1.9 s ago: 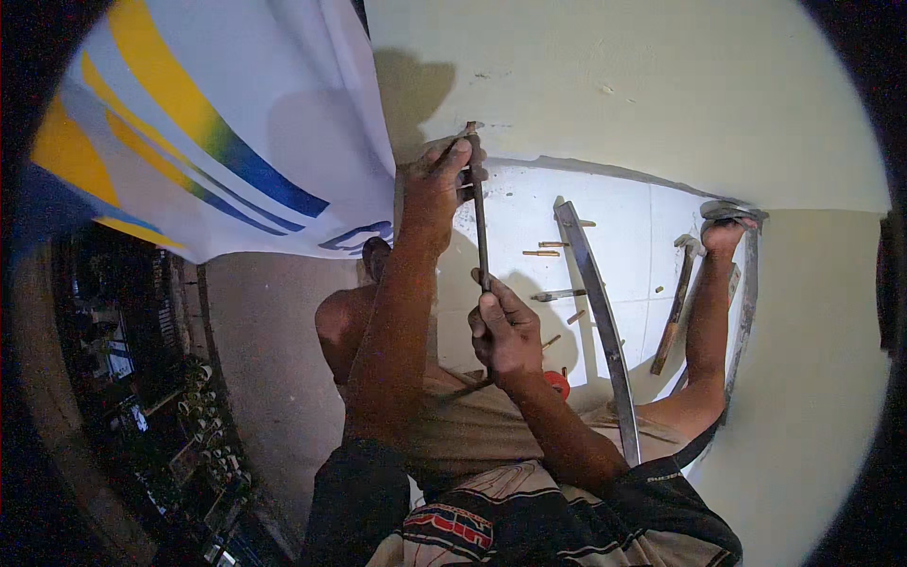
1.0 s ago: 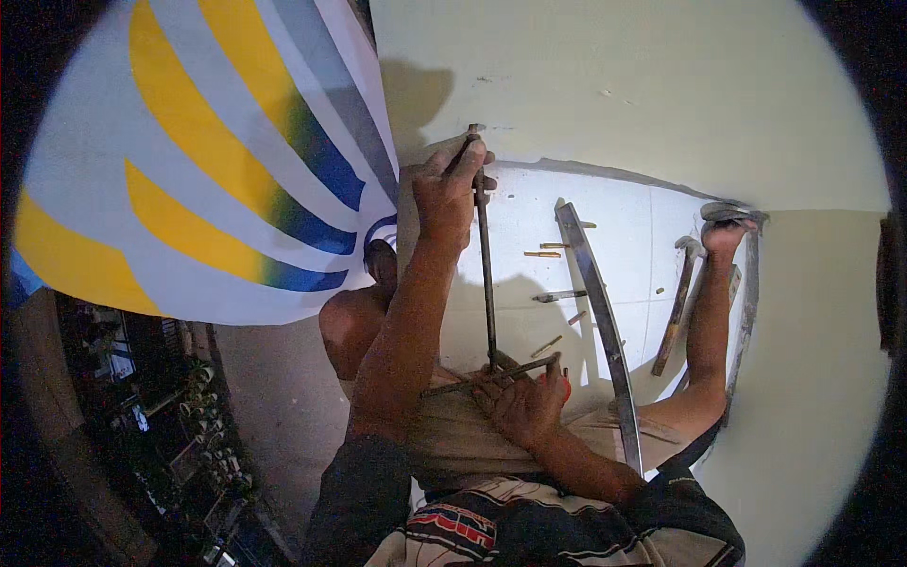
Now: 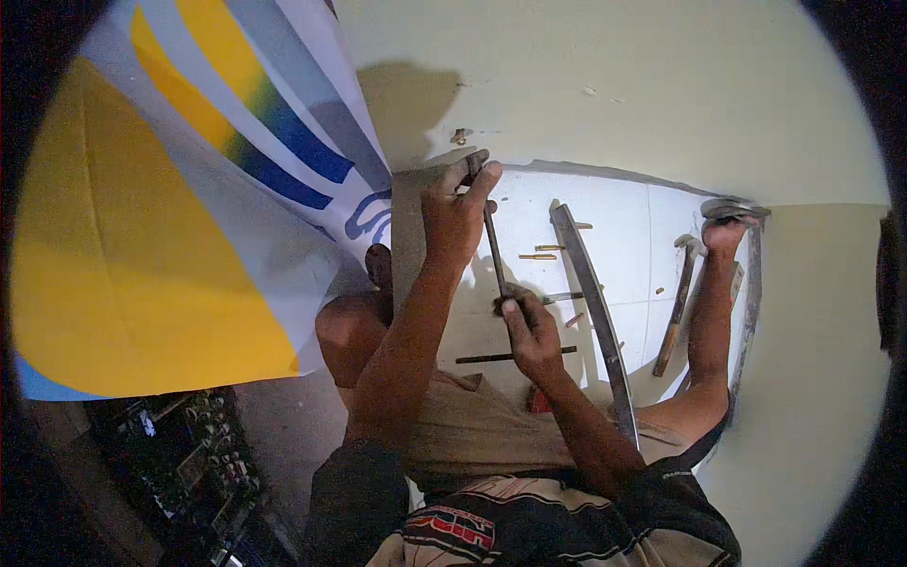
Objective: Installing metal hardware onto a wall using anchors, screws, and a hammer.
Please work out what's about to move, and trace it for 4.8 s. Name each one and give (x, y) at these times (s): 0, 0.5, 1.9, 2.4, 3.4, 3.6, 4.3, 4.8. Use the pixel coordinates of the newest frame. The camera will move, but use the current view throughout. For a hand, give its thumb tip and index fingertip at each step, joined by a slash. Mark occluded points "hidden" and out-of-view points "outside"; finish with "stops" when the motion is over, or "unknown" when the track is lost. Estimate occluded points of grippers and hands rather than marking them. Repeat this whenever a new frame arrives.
dark T-handle socket wrench: (497, 265) (470, 259) (471, 260) (493, 263) (569, 410) stops
long steel bar: (599, 315) (599, 315) (599, 315) (599, 315) (590, 323) (591, 335) (724, 427) hidden
long brass anchor bolt with hex head: (584, 225) (584, 225) (584, 225) (584, 225) (574, 221) (576, 232) (780, 242) hidden
left hand: (492, 166)/(483, 158) (468, 155)/(460, 149) (456, 149)/(465, 148) (480, 171)/(481, 164) (540, 217)/(530, 217) (541, 220)/(530, 228) (701, 188)/(736, 170) unknown
right hand: (510, 306)/(505, 298) (487, 308)/(479, 307) (486, 315)/(487, 307) (481, 312)/(490, 308) (586, 351)/(605, 329) (587, 359)/(604, 338) (672, 433)/(663, 403) unknown

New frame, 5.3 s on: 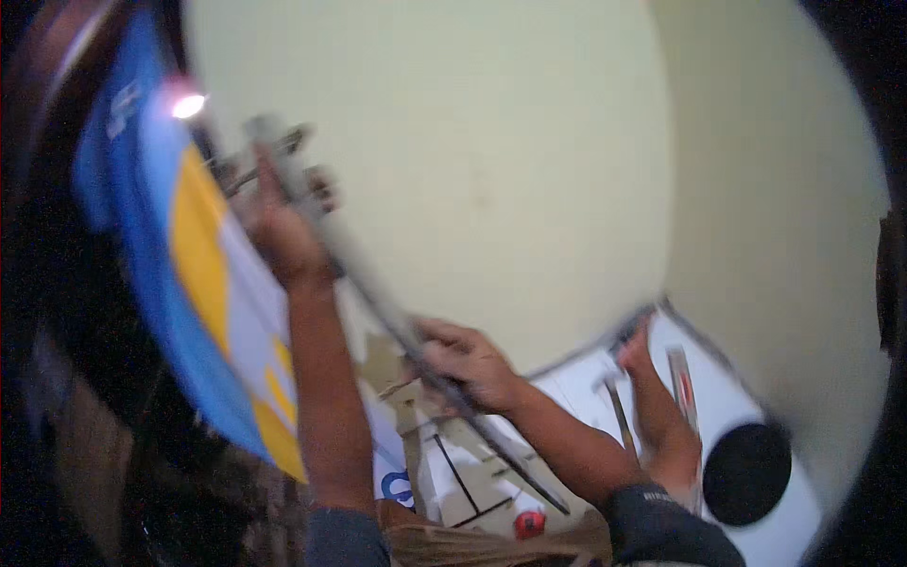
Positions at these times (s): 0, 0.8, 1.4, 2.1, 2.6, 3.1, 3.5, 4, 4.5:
long steel bar: (397, 326) (458, 329) (444, 307) (420, 305) (406, 311) (398, 304) stops
long brass anchor bolt with hex head: (247, 177) (306, 166) (361, 159) (349, 164) (336, 171) (327, 174) (319, 183) stops
long brass anchor sleeve: (398, 386) (420, 377) (439, 369) (400, 400) (385, 409) (382, 403) (378, 395) (374, 396) (372, 402)
left hand: (243, 152)/(271, 136) (325, 148)/(359, 123) (341, 147)/(360, 152) (295, 164)/(350, 160) (281, 169)/(335, 163) (275, 176)/(332, 164) (256, 188)/(302, 164) (279, 202)/(303, 185) (277, 185)/(298, 216)
right hand: (419, 345)/(402, 325) (467, 367)/(439, 349) (422, 125)/(426, 147) (402, 137)/(404, 160) (392, 148)/(387, 157) (373, 145)/(378, 168) (375, 145)/(375, 163) (380, 124)/(382, 160) (364, 128)/(394, 167)

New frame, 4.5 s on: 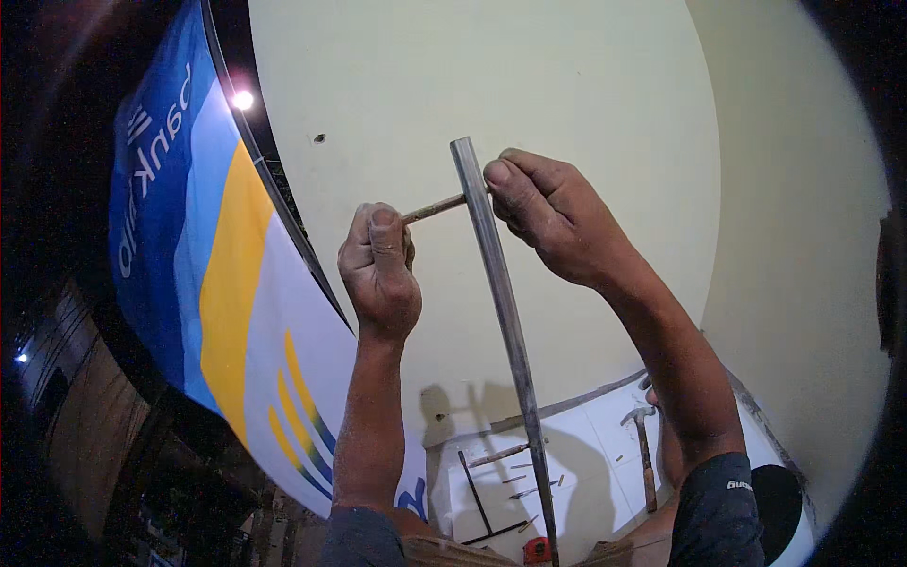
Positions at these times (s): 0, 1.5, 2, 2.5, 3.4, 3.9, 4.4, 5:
long steel bar: (517, 354) (513, 393) (491, 390) (486, 399) (466, 386) (476, 401) (469, 413) (479, 397)
long brass anchor sleeve: (497, 455) hidden hidden hidden (516, 413) (519, 396) (520, 406) (533, 421)
left hand: (382, 208)/(399, 242) (424, 317)/(446, 295) (491, 386)/(508, 375) (473, 408)/(495, 377) (457, 428)/(478, 402) (451, 414)/(453, 406) (446, 425)/(455, 408) (476, 443)/(472, 440)
right hand: (491, 166)/(512, 210) (491, 436)/(517, 356) (522, 486)/(536, 442) (519, 503)/(510, 501) (550, 392)/(543, 419) (535, 378)/(530, 401) (534, 403)/(530, 394) (556, 411)/(556, 412)

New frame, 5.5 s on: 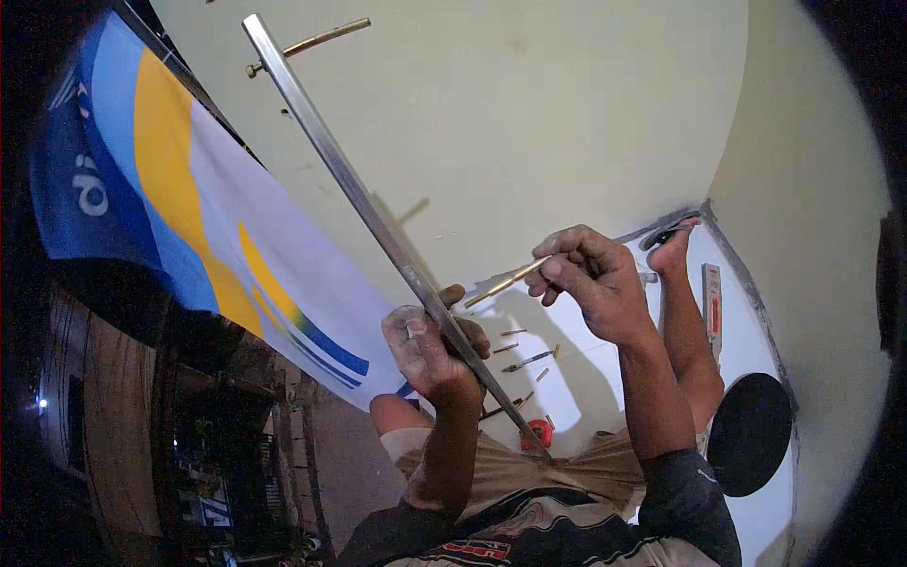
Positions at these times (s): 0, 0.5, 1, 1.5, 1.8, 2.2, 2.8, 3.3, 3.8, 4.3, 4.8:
long steel bar: (400, 262) (440, 272) (570, 262) (662, 308) (650, 324) stops
long brass anchor bolt with hex head: (322, 37) (316, 37) (608, 86) (723, 157) (704, 207) (699, 211) hidden hidden hidden hidden hidden
long brass anchor sleeve: (507, 281) (571, 352) (583, 358) (583, 358) (583, 358) (583, 358) (570, 364) hidden hidden hidden hidden
left hand: (411, 321)/(420, 316) (432, 299)/(452, 290) (542, 266)/(559, 276) (564, 345)/(562, 354) (556, 366)/(556, 369) (542, 390)/(542, 388) (521, 389)/(521, 389) (517, 379)/(516, 377) (493, 365)/(495, 362) (487, 360)/(492, 354) (484, 361)/(487, 353)
right hand: (549, 262)/(541, 256) (590, 348)/(588, 353) (573, 367)/(566, 357) (633, 342)/(640, 342) (629, 349)/(641, 344) (634, 350)/(651, 342) (581, 375)/(581, 367) (534, 362)/(533, 351) (522, 362)/(521, 355) stops

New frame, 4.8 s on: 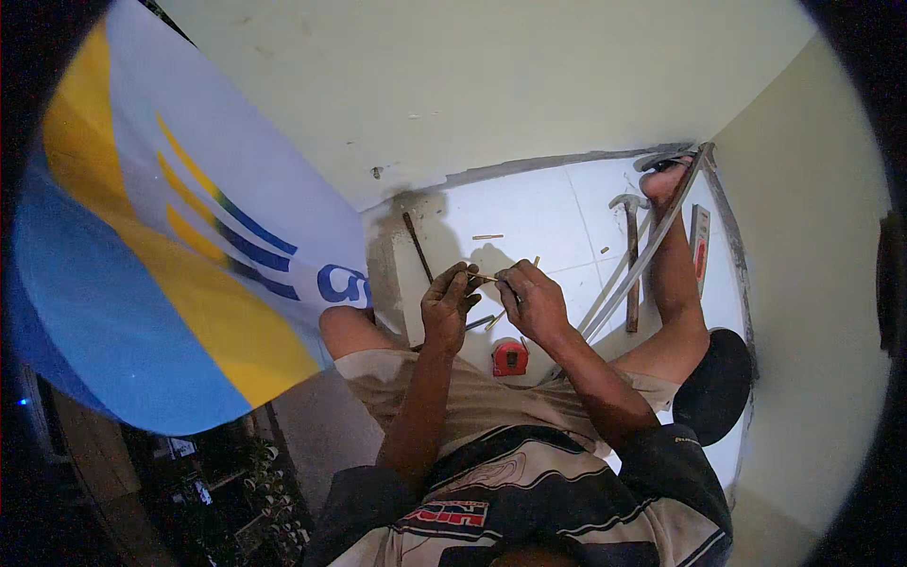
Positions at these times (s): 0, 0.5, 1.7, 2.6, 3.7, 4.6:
left hand: (461, 277)/(463, 266) (465, 277)/(466, 268) (457, 274)/(464, 266) (460, 277)/(466, 260) (456, 276)/(461, 257) (446, 275)/(449, 255)
right hand: (503, 287)/(504, 279) (506, 290)/(506, 282) (502, 298)/(501, 288) (497, 304)/(498, 296) (502, 289)/(491, 290) (496, 284)/(481, 289)

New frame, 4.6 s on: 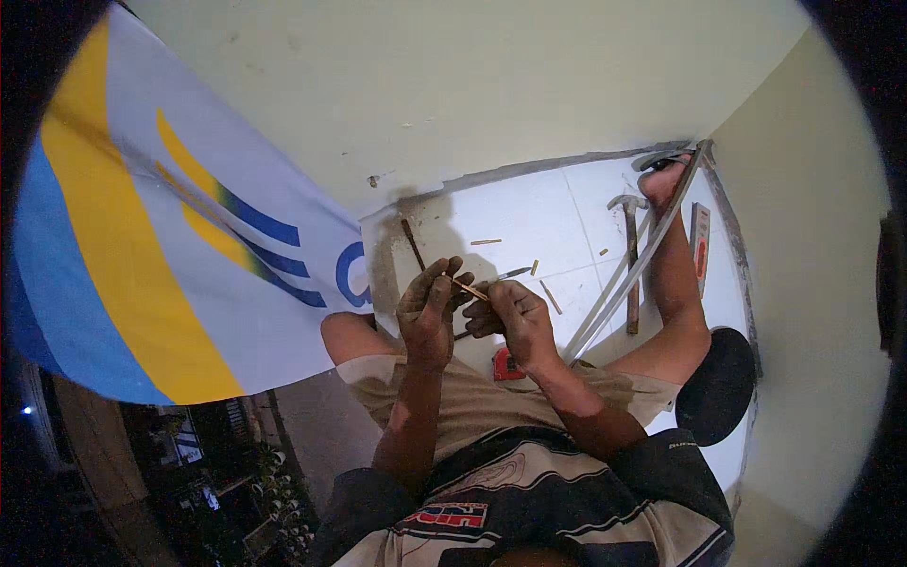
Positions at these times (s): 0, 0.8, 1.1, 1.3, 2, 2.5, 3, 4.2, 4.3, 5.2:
brass anchor sleeve: (473, 291) (468, 289) (471, 291) (469, 290) (487, 307) (506, 312) (519, 312) (527, 297) (530, 302) (523, 308)
small brass expansion nut: (602, 252) (602, 252) (602, 252) (602, 252) (602, 252) (602, 252) (602, 252) (573, 253) (540, 261) (521, 289)
left hand: (441, 282)/(444, 261) (441, 280)/(444, 262) (443, 282)/(447, 264) (444, 281)/(446, 263) (459, 293)/(458, 284) (481, 293)/(481, 287) (505, 305)/(502, 295) (524, 291)/(525, 289) (526, 293)/(526, 291) (523, 306)/(518, 299)
right hand: (492, 289)/(478, 294) (491, 292)/(480, 309) (491, 292)/(481, 311) (485, 298)/(483, 308) (497, 313)/(498, 318) (515, 324)/(525, 323) (527, 318)/(533, 320) (575, 255)/(574, 257) (547, 259)/(546, 267) (522, 281)/(520, 284)

